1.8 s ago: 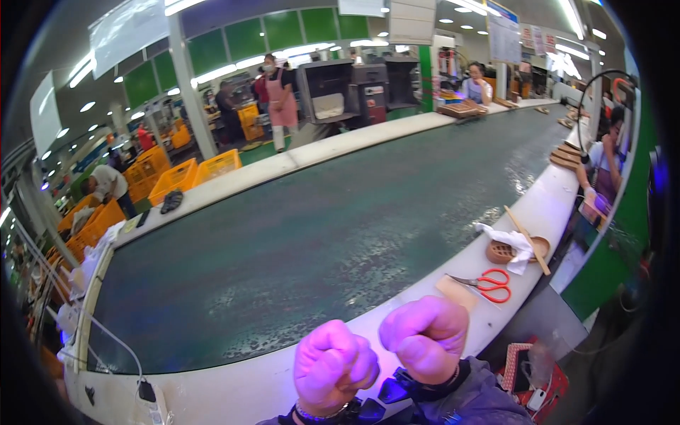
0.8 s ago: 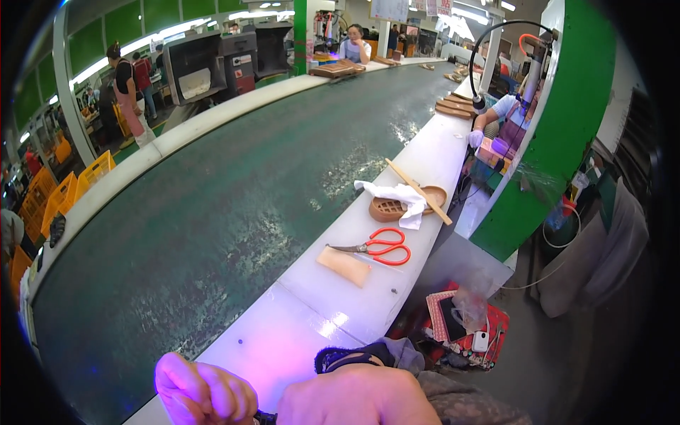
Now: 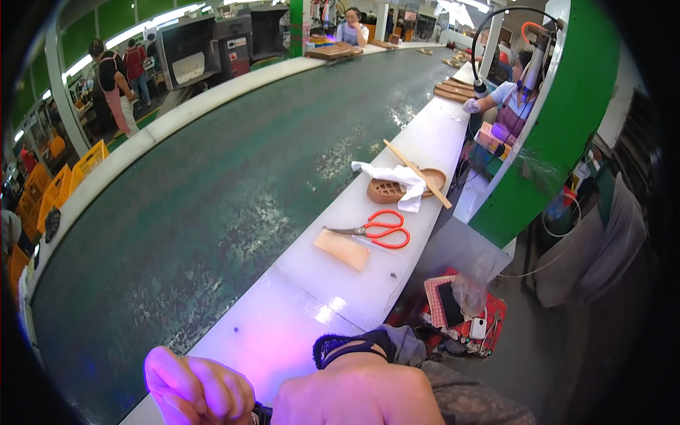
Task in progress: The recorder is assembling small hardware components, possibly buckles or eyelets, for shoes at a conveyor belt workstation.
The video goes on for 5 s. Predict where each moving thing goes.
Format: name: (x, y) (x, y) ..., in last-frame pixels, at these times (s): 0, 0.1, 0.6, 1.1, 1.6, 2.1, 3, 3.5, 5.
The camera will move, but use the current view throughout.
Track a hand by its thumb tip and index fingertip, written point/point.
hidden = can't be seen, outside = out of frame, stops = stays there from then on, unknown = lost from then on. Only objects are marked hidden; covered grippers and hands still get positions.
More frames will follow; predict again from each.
left hand: (168, 399)/(196, 395) (169, 404)/(191, 400) (195, 376)/(214, 378) (189, 378)/(211, 378) (190, 363)/(208, 371) (189, 358)/(205, 367) (185, 349)/(198, 354) stops
right hand: outside/(214, 419) outside/(208, 409) outside outside outside outside (218, 422)/(189, 416) (218, 417)/(186, 411) outside/(196, 423)

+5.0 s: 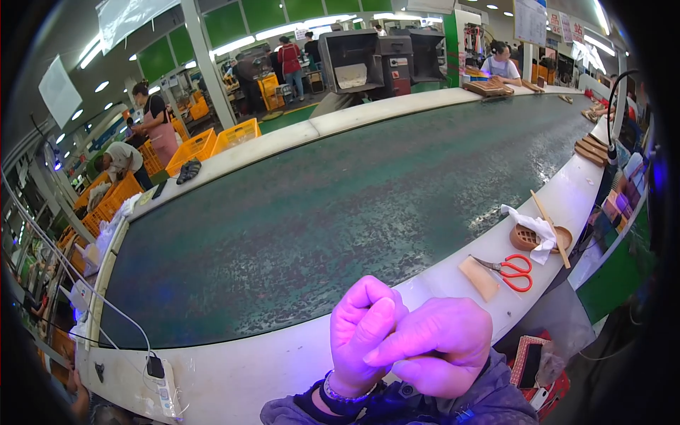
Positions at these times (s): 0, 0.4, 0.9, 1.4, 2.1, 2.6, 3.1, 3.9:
left hand: (384, 303)/(386, 313) (383, 302)/(387, 312) (388, 299)/(391, 308) (391, 297)/(395, 303) (393, 298)/(397, 305) (392, 298)/(396, 305) (393, 297)/(397, 303) (386, 302)/(387, 314)
right hand: (398, 370)/(377, 359) (397, 369)/(376, 354) (400, 365)/(379, 353) (401, 363)/(390, 350) (407, 359)/(393, 345) (403, 360)/(392, 344) (403, 358)/(393, 344) outside

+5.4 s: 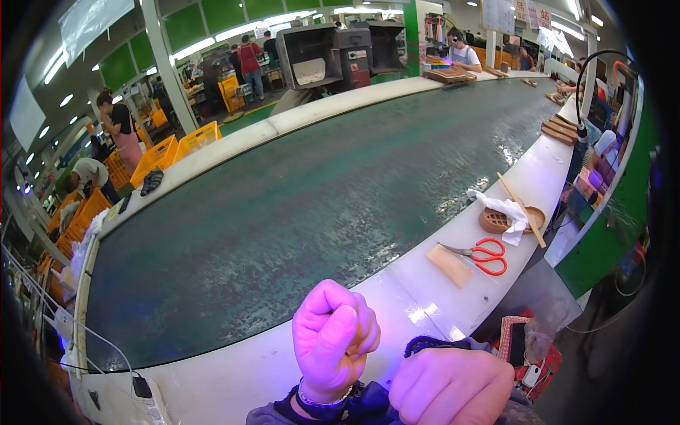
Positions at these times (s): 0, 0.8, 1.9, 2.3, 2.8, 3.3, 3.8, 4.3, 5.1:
left hand: (342, 309)/(344, 322) (295, 286)/(339, 303) (321, 278)/(328, 272) (367, 286)/(354, 274) (359, 286)/(357, 287) (316, 296)/(316, 293) (292, 305)/(294, 300) (283, 311)/(300, 310) unknown
right hand: outside (346, 334)/(344, 322) (342, 288)/(332, 269) (342, 277)/(342, 236) (333, 278)/(342, 233) (332, 293)/(331, 282) (333, 311)/(329, 302) outside outside

